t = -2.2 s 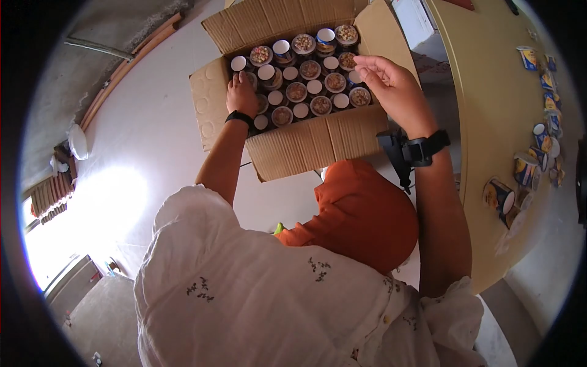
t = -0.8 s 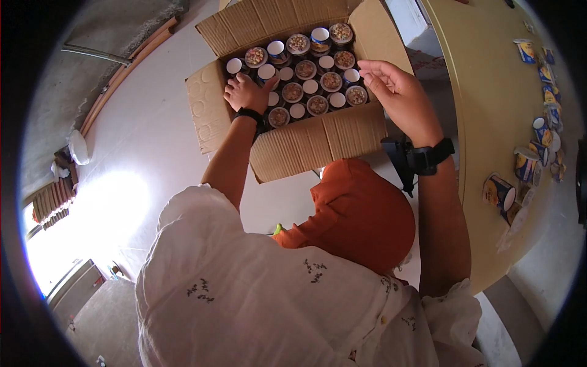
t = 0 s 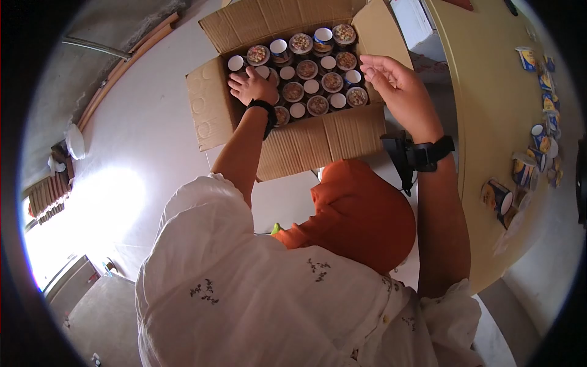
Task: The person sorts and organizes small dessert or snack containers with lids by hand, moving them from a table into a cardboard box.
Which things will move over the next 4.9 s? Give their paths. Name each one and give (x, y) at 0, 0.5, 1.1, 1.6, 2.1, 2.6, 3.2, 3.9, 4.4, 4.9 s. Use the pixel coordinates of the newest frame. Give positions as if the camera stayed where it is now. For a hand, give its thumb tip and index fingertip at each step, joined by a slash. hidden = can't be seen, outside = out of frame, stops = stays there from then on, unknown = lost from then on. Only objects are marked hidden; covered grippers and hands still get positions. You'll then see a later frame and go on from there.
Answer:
clear lid tub of cereal topping: hidden hidden (525, 203) (525, 203) (525, 203) (525, 200) (504, 281) (496, 300) (497, 301) (499, 293)
left hand: (273, 76)/(246, 69) (276, 71)/(244, 61) (450, 97)/(431, 70) (525, 282)/(520, 254) (495, 211)/(508, 183) (498, 207)/(511, 185) (501, 236)/(520, 231) (494, 254)/(504, 247) (481, 273)/(484, 269) (499, 258)/(503, 254)
right hand: (369, 70)/(363, 60) (377, 72)/(371, 60) (491, 169)/(488, 149) (500, 277)/(507, 265) (514, 271)/(520, 261) (520, 210)/(526, 201) (503, 297)/(505, 286) (493, 316)/(498, 304) (493, 317)/(500, 305) (497, 309)/(502, 297)

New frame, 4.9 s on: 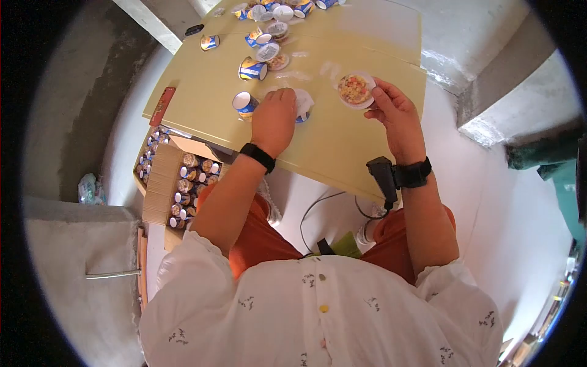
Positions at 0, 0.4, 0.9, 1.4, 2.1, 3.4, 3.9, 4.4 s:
clear lid tub of cereal topping: (355, 90) (325, 88) (310, 100) (305, 102) (306, 108) (306, 111) (311, 108) (323, 111)
blue yogurt cup with white seal: (302, 106) (297, 105) (304, 119) (304, 117) (306, 120) (307, 121) (310, 116) (315, 107)
left hand: (295, 103)/(291, 98) (288, 100)/(284, 90) (289, 104)/(292, 100) (309, 125)/(291, 91) (310, 129)/(296, 93) (313, 128)/(297, 99) (310, 127)/(302, 101) (312, 129)/(311, 92)
right hand: (378, 89)/(368, 81) (343, 83)/(338, 76) (327, 91)/(320, 88) (322, 96)/(316, 92) (321, 107)/(314, 97) (320, 110)/(312, 100) (326, 109)/(322, 103) (340, 99)/(327, 96)

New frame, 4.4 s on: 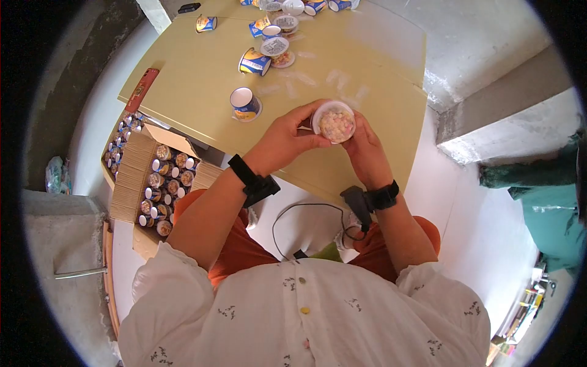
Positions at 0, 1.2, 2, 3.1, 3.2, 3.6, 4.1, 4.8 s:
clear lid tub of cereal topping: (337, 125) (339, 143) (342, 140) (342, 144) (343, 144) (343, 135) (348, 131) (359, 136)
blue yogurt cup with white seal: (328, 119) (340, 120) (340, 117) (341, 121) (342, 119) (324, 119) (326, 127) (334, 135)
left hand: (327, 144)/(327, 103) (341, 156)/(336, 108) (340, 158)/(334, 106) (339, 165)/(337, 115) (340, 164)/(338, 113) (343, 150)/(322, 113) (320, 109)/(323, 114) (337, 129)/(335, 124)
right hand: (359, 117)/(341, 109) (359, 126)/(350, 110) (363, 123)/(349, 111) (365, 124)/(348, 115) (366, 124)/(349, 115) (365, 120)/(347, 113) (344, 140)/(353, 113) (359, 135)/(358, 124)

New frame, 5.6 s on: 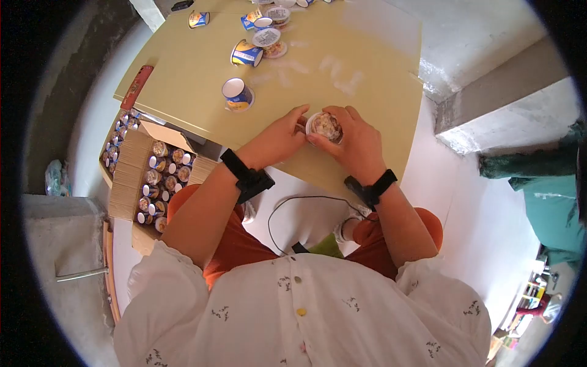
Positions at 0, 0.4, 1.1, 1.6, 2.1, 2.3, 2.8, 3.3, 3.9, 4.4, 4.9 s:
clear lid tub of cereal topping: (326, 128) (326, 133) (193, 184) (134, 196) (150, 195) (161, 191) (167, 194) (166, 193) (171, 187) (162, 195) (161, 196)
blue yogurt cup with white seal: (316, 128) (321, 139) (194, 193) (135, 202) (153, 199) (164, 194) (170, 196) (169, 195) (173, 190) (165, 198) (164, 199)
left hand: (309, 132)/(310, 109) (327, 139)/(313, 134) (178, 196)/(196, 189) (126, 211)/(140, 199) (160, 199)/(159, 195) (167, 192)/(170, 192) (171, 195)/(172, 194) (172, 194)/(168, 196) (168, 188)/(173, 189) (161, 195)/(164, 196) (158, 199)/(164, 196)
right hand: (314, 136)/(332, 113) (344, 132)/(338, 139) (214, 170)/(209, 159) (127, 190)/(130, 180) (98, 161)/(100, 156) (111, 153)/(113, 150) (121, 152)/(123, 150) (127, 153)/(127, 151) (137, 147)/(137, 146) (139, 145)/(140, 145) unknown

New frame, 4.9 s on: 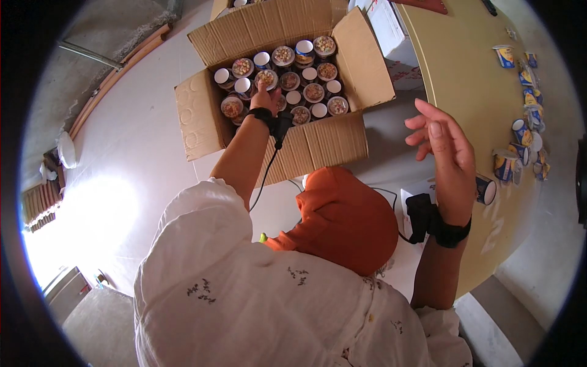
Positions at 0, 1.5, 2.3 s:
left hand: (261, 79)/(267, 82) (526, 288)/(531, 266) unknown

